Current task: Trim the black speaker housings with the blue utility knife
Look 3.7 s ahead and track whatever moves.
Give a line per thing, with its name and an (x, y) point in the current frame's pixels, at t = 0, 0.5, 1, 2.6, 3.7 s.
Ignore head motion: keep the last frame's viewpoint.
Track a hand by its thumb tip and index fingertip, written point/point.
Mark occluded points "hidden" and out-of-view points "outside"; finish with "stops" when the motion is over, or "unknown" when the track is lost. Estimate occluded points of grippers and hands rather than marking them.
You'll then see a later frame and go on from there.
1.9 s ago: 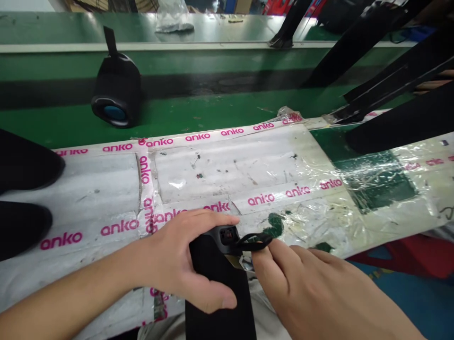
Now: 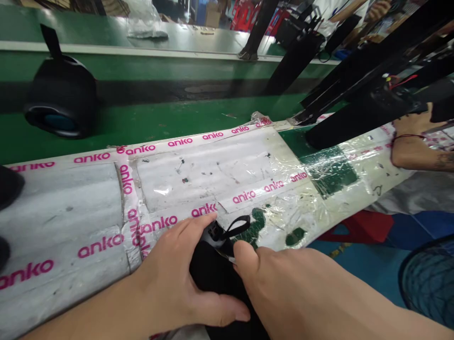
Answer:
black speaker housing: (223, 283) (193, 310) (193, 316) (202, 323) (204, 336)
blue utility knife: (248, 266) (250, 300) (255, 295) (255, 286) (297, 309)
left hand: (239, 323)/(211, 216) outside/(211, 240) outside/(230, 250) outside/(239, 258) outside/(236, 266)
right hand: (269, 295)/(245, 287) (249, 295)/(235, 291) (261, 290)/(237, 274) (261, 281)/(240, 269) (257, 308)/(252, 277)

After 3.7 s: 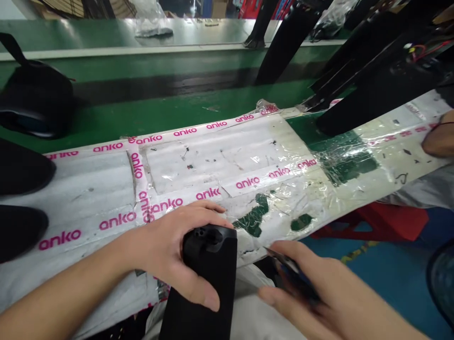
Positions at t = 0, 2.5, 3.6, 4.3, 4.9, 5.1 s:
black speaker housing: (202, 288) (221, 257) (222, 260) (205, 274) (211, 277) (211, 278)
blue utility knife: (292, 277) (266, 242) (263, 247) (298, 252) (270, 275) (255, 265)
left hand: (215, 309)/(233, 235) (232, 287)/(216, 243) (237, 283)/(217, 242) (196, 284)/(193, 232) (214, 318)/(189, 229) (216, 300)/(198, 233)
right hand: (253, 275)/(251, 251) (280, 248)/(249, 233) (279, 255)/(249, 235) (282, 250)/(274, 245) (255, 263)/(240, 254) (257, 250)/(241, 239)

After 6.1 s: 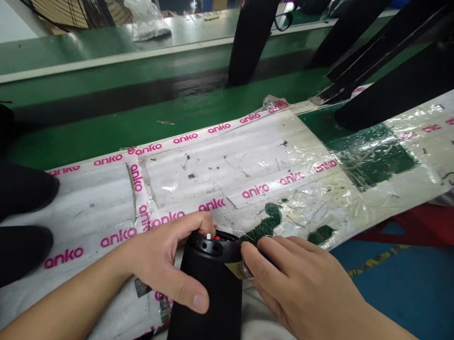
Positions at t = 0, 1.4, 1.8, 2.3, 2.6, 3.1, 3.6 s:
black speaker housing: (209, 291) (212, 313) (211, 313) (216, 317) (214, 322) (224, 313) (227, 299)
blue utility knife: (255, 276) (302, 290) (259, 278) (263, 267) (267, 268) (275, 272) (273, 264)
left hand: (212, 318)/(201, 246) (219, 313)/(200, 257) (226, 319)/(204, 256) (247, 316)/(209, 257) (239, 308)/(202, 264) outside/(219, 264) outside/(219, 261)
right hand: (261, 259)/(241, 249) (310, 293)/(275, 277) (279, 276)/(240, 256) (286, 274)/(265, 275) unknown

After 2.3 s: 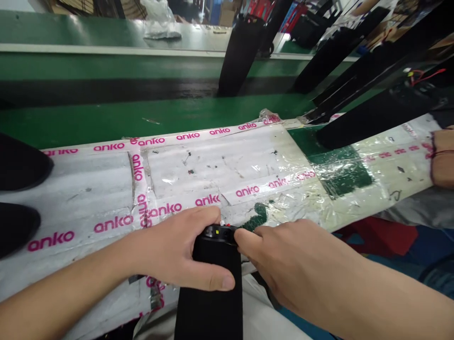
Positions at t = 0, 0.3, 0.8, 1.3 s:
black speaker housing: (211, 291) (209, 296) (219, 288) (222, 277)
blue utility knife: (252, 255) (255, 256) (262, 257) (261, 252)
left hand: (240, 288)/(207, 242) (231, 285)/(200, 247) (240, 314)/(215, 248) (239, 309)/(214, 246)

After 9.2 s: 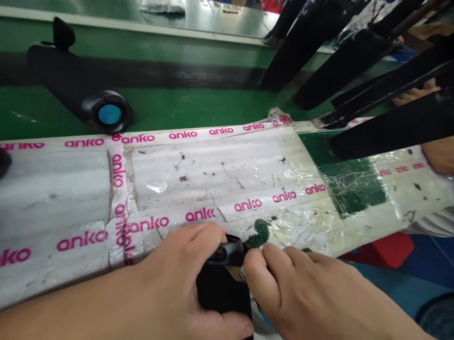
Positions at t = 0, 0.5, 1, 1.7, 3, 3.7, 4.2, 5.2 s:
black speaker housing: (223, 293) (222, 323) (222, 312) (219, 306) (216, 330) outside (222, 336) (222, 313)
blue utility knife: (257, 281) (277, 291) (308, 307) (259, 290) (320, 321) (288, 334) (276, 317) (256, 307)
left hand: (253, 322)/(220, 271) (247, 327)/(232, 275) outside/(224, 275) (249, 338)/(214, 277) (234, 316)/(225, 256) outside/(229, 297) (242, 329)/(222, 283) (240, 330)/(221, 284)

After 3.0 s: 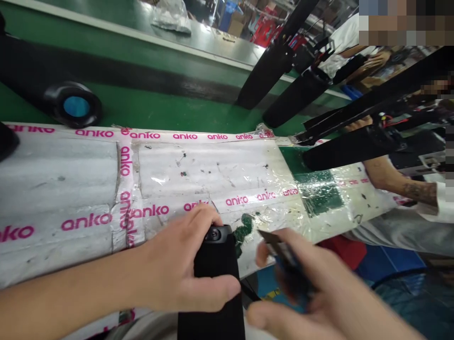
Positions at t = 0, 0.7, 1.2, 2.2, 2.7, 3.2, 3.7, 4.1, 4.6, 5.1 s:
black speaker housing: (213, 288) (230, 297) (218, 292) (217, 279) (217, 277) (218, 276) (216, 277) (217, 278) (219, 279) (214, 311)
blue utility knife: (289, 271) (267, 294) (259, 281) (244, 274) (247, 272) (251, 269) (246, 269) (247, 264) (247, 258) (294, 250)
left hand: (228, 277)/(221, 235) outside/(226, 258) (233, 289)/(219, 252) (231, 294)/(218, 254) (235, 292)/(217, 252) (232, 288)/(213, 255) (233, 290)/(213, 255) (236, 290)/(209, 255) (236, 283)/(210, 254) (225, 285)/(201, 258)
right hand: (256, 290)/(261, 253) (262, 294)/(238, 269) (259, 281)/(242, 260) (257, 274)/(234, 257) unknown

